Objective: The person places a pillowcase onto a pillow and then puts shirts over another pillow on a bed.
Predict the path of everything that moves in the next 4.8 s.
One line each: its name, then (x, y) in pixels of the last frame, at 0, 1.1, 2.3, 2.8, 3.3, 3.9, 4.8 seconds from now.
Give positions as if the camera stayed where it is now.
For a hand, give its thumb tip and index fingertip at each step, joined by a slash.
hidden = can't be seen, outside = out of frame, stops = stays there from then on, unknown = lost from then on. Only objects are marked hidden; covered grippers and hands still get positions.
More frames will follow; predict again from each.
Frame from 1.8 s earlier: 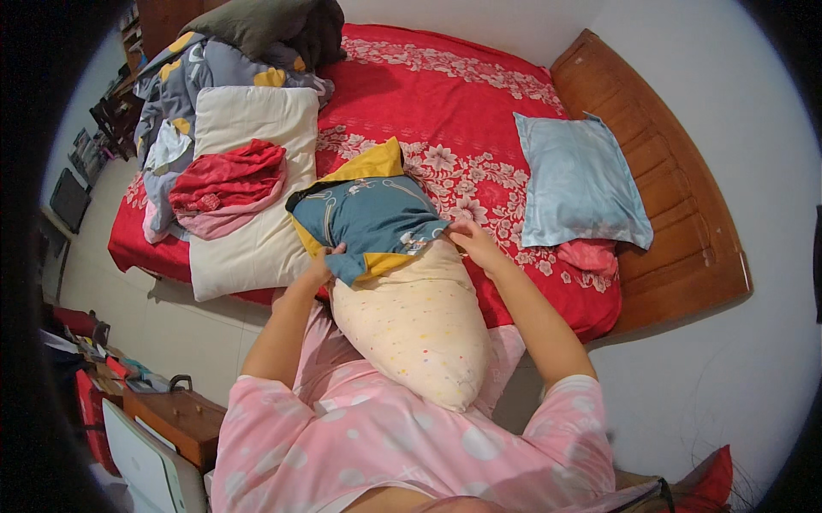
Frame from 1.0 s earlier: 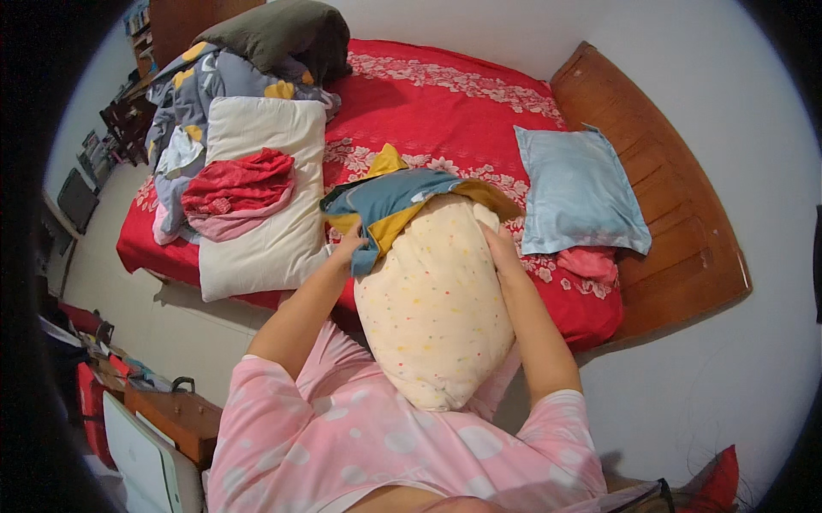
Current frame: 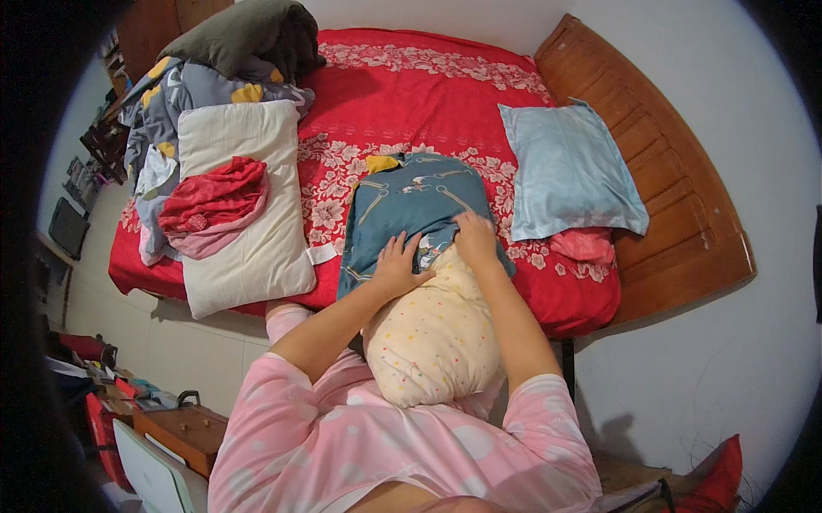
cream dotted pillow: (434, 327) (430, 323) (433, 329) (430, 323) (415, 319) (425, 326) (427, 329)
teal and yellow pillowcase: (419, 209) (425, 208) (415, 205) (415, 210) (413, 210) (408, 217) (397, 210)
left hand: (428, 275)/(415, 234) (427, 266)/(424, 246) (429, 259)/(428, 244) (402, 265)/(401, 242) (356, 238)/(359, 226) (373, 281)/(370, 262) (380, 259)/(380, 242)
right hand: (461, 233)/(458, 217) (463, 240)/(456, 231) (456, 219)/(452, 210) (467, 245)/(463, 240) (447, 256)/(443, 248) (461, 254)/(460, 249) (427, 253)/(415, 238)

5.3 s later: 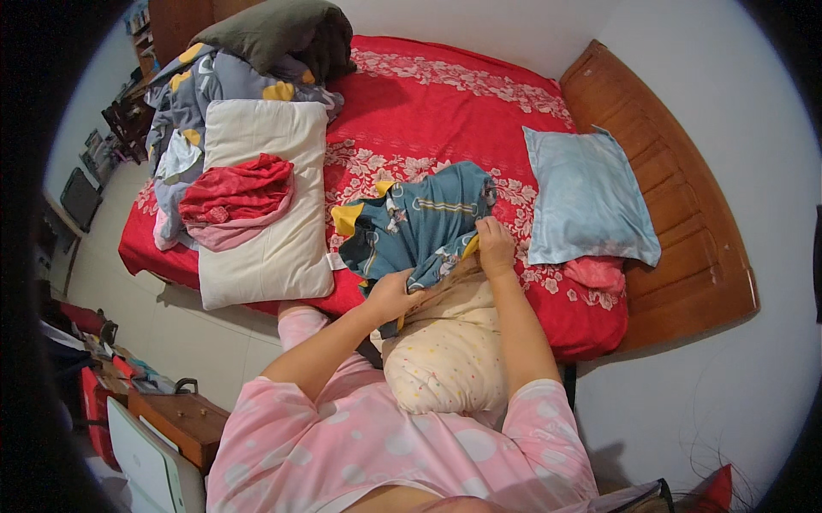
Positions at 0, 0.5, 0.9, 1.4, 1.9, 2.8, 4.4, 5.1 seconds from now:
cream dotted pillow: (443, 344) (442, 336) (437, 333) (432, 333) (447, 308) (459, 333) (452, 348) (443, 338)
teal and yellow pillowcase: (419, 227) (434, 228) (429, 228) (420, 223) (416, 221) (458, 221) (440, 232) (436, 230)
left hand: (425, 291)/(419, 279) (392, 275)/(397, 262) (364, 265)/(370, 251) (369, 276)/(370, 253) (378, 276)/(374, 255) (429, 268)/(433, 252) (438, 296)/(432, 280) (399, 273)/(398, 266)
right hand: (479, 233)/(477, 227) (485, 267)/(480, 267) (479, 276)/(474, 264) (406, 281)/(411, 240) (384, 278)/(372, 242) (480, 260)/(486, 242) (479, 287)/(479, 273) (490, 295)/(487, 282)

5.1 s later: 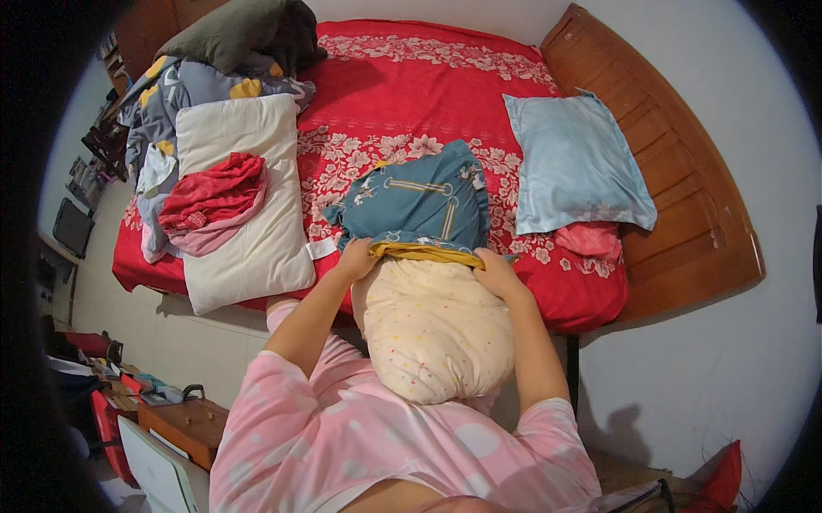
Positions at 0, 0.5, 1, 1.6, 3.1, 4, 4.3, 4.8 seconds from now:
cream dotted pillow: (433, 318) (454, 331) (459, 349) (490, 309) (416, 293) (412, 301) (402, 309) (407, 333)
teal and yellow pillowcase: (417, 206) (418, 226) (421, 227) (477, 191) (418, 186) (422, 194) (415, 197) (392, 208)
left hand: (383, 255)/(382, 248) (412, 318)/(411, 294) (454, 346)/(465, 324) (482, 310)/(472, 233) (402, 304)/(405, 263) (394, 228)/(393, 217) (401, 246)/(394, 234) (395, 282)/(391, 277)
right hand: (479, 270)/(475, 257) (505, 263)/(497, 264) (489, 258)/(488, 253) (557, 201)/(552, 178) (443, 250)/(452, 233) (415, 285)/(418, 264) (419, 275)/(434, 250) (451, 233)/(447, 215)

